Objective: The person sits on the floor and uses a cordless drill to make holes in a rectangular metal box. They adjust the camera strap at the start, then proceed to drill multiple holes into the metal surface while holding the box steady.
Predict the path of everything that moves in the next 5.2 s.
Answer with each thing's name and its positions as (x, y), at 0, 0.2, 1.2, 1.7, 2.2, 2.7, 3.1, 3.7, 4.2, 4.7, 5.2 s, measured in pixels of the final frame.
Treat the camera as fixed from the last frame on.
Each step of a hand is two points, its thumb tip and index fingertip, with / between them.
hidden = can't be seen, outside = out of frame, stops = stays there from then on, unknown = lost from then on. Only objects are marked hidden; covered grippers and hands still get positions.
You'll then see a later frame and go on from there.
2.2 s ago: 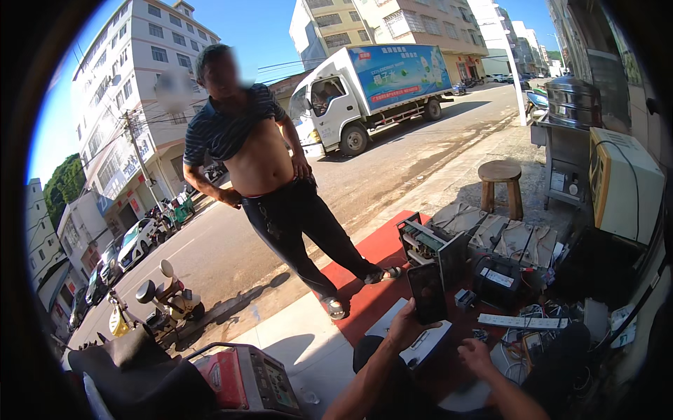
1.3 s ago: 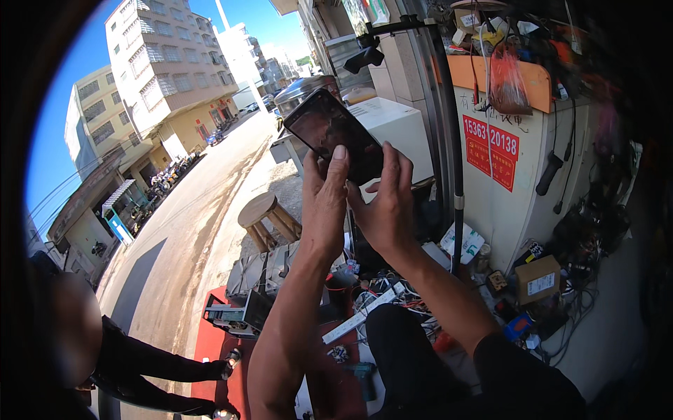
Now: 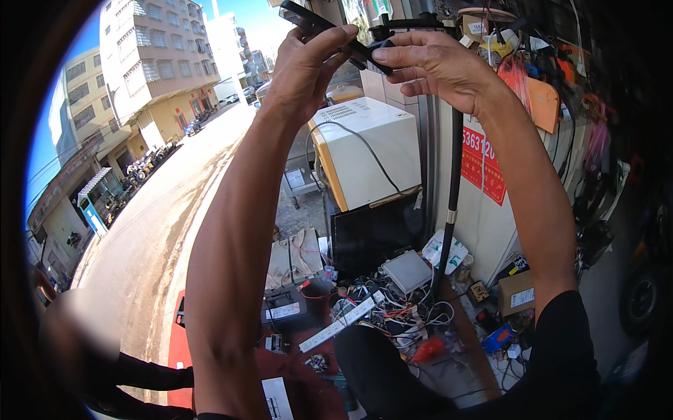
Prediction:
black smartphone: (334, 37) (339, 38) (353, 42) (368, 54) (365, 54) (345, 39) (345, 39) (345, 39) (345, 39) (350, 28) (344, 30)
left hand: (350, 33)/(338, 27) (360, 38)/(341, 28) (354, 28)/(358, 30) (366, 17)/(367, 30) (357, 26)/(342, 28) (305, 282)/(297, 262) outside/(308, 415) outside stops
right hand: (376, 56)/(380, 54) (378, 59)/(381, 51) (381, 55)/(381, 44) (388, 56)/(394, 34) (421, 88)/(430, 70) (395, 313)/(397, 303) (373, 333)/(381, 316) (363, 368)/(364, 355) (369, 194)/(373, 160) (355, 28)/(365, 2) (359, 41)/outside

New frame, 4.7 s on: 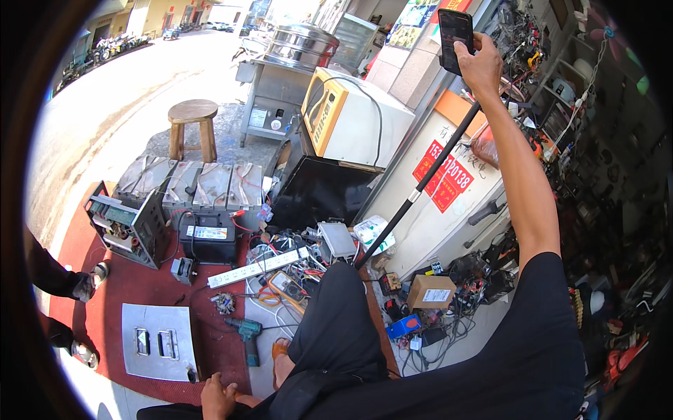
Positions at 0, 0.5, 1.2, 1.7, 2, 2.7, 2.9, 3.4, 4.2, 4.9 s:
teal cordless drill: (248, 336) (248, 336) (248, 336) (248, 336) (248, 336) (248, 336) (248, 336) (249, 335) (248, 344) (247, 356)
left hand: (233, 387)/(218, 376) (235, 385)/(220, 374) (235, 386)/(220, 375) (235, 383)/(221, 372) (235, 385)/(221, 374) (238, 385)/(223, 375) (219, 375)/(210, 371) (190, 396)/(193, 394) (217, 357)/(224, 355) (214, 350)/(219, 344)
right hand: (458, 44)/(472, 36) (458, 52)/(480, 37) (453, 41)/(479, 32) (453, 35)/(472, 30) (468, 20)/(469, 32) (468, 76)/(476, 67) (337, 207)/(343, 210) (245, 349)/(255, 347) (247, 354)/(250, 353) (243, 363)/(247, 368)

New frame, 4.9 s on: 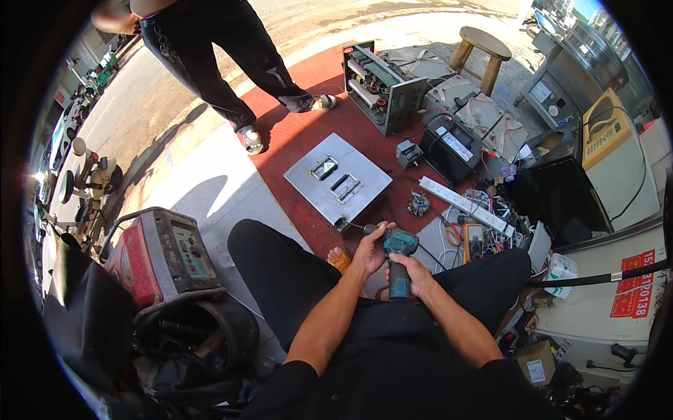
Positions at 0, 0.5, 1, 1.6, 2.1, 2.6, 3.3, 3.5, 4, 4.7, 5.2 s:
teal cordless drill: (399, 253) (403, 252) (394, 260) (410, 253) (389, 270) (387, 268) (385, 270) (385, 270) (385, 271) (386, 271) (427, 245)
left hand: (381, 224)/(388, 225) (379, 242)/(384, 224) (370, 270)/(373, 265) (384, 231)/(382, 244) (370, 224)/(372, 235) (370, 224)/(372, 235) (367, 226)/(370, 236) (367, 226)/(370, 237) (366, 225)/(369, 235) (370, 226)/(375, 237) (401, 236)/(407, 216)
right hand: (391, 255)/(388, 260) (396, 265)/(396, 264) (396, 279)/(398, 267) (406, 242)/(401, 247) (392, 252)/(382, 260) (390, 251)/(378, 259) (388, 253)/(375, 260) (388, 253)/(375, 260) (387, 253)/(376, 261) (390, 254)/(378, 262) (421, 243)/(413, 247)

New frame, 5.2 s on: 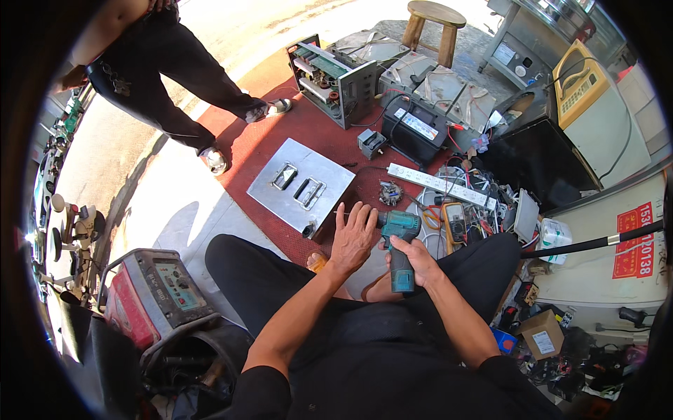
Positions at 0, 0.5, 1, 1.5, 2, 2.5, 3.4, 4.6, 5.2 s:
teal cordless drill: (401, 238) (387, 254) (382, 248) (386, 246) (384, 253) (374, 266) (368, 264) stops
left hand: (372, 233)/(373, 213) (363, 261)/(365, 252) (358, 228)/(356, 222) (362, 236)/(357, 230) (357, 241)/(349, 234) (351, 226)/(352, 234) (349, 224)/(351, 235) (347, 223)/(349, 233) (343, 222)/(346, 231)
right hand: (393, 239)/(386, 243) (382, 272)/(381, 261) (375, 240)/(366, 247) (381, 246)/(372, 249) (382, 238)/(372, 247) (370, 250)/(360, 260) (365, 247)/(355, 256) stops

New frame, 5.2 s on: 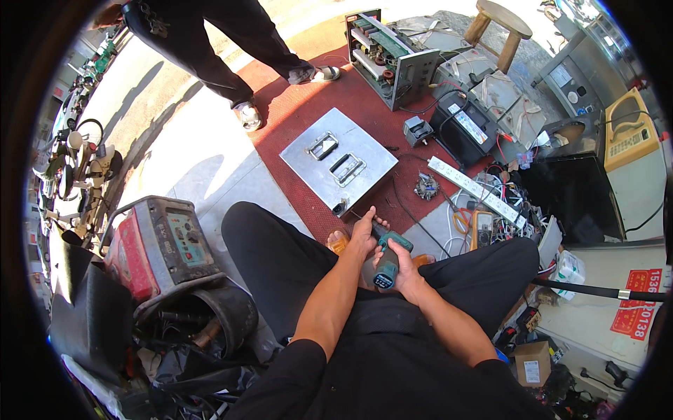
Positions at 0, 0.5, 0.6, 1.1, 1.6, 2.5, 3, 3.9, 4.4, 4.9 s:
teal cordless drill: (388, 255) (380, 258) (379, 259) (378, 261) (380, 258) (382, 257) (427, 261) (420, 220) stops
left hand: (373, 206)/(374, 215) (368, 207)/(371, 217) (369, 208)/(371, 218) (369, 209)/(371, 219) (348, 209)/(349, 210) (346, 206)/(350, 207) (382, 214)/(385, 207) (375, 207)/(379, 199) (370, 208)/(374, 203) (372, 199)/(376, 196)
right hand: (392, 235)/(382, 244) (385, 240)/(374, 248) (382, 241)/(372, 249) (381, 243)/(373, 252) (384, 242)/(373, 251) (384, 241)/(373, 247) (436, 248)/(427, 252) (424, 207)/(415, 212) stops

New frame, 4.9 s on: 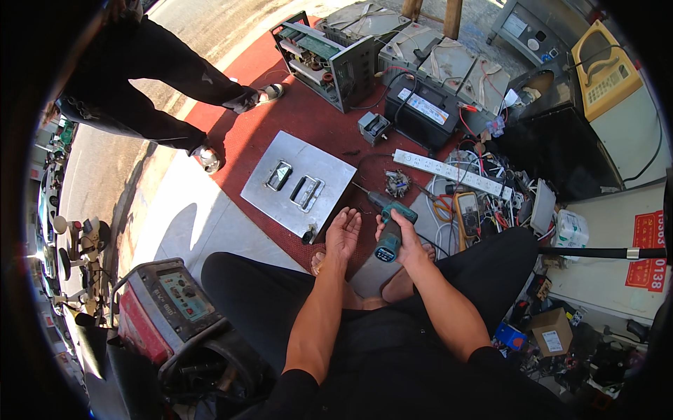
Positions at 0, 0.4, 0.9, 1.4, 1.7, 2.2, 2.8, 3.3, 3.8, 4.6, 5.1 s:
left hand: (343, 213)/(346, 208) (347, 197)/(348, 191) (359, 201)/(348, 188) (365, 200)/(349, 186) (363, 201)/(348, 184) (363, 202)/(348, 185) (364, 203)/(348, 186) (363, 206)/(348, 186) (363, 203)/(347, 186) (356, 195)/(346, 183) (356, 209)/(348, 184)

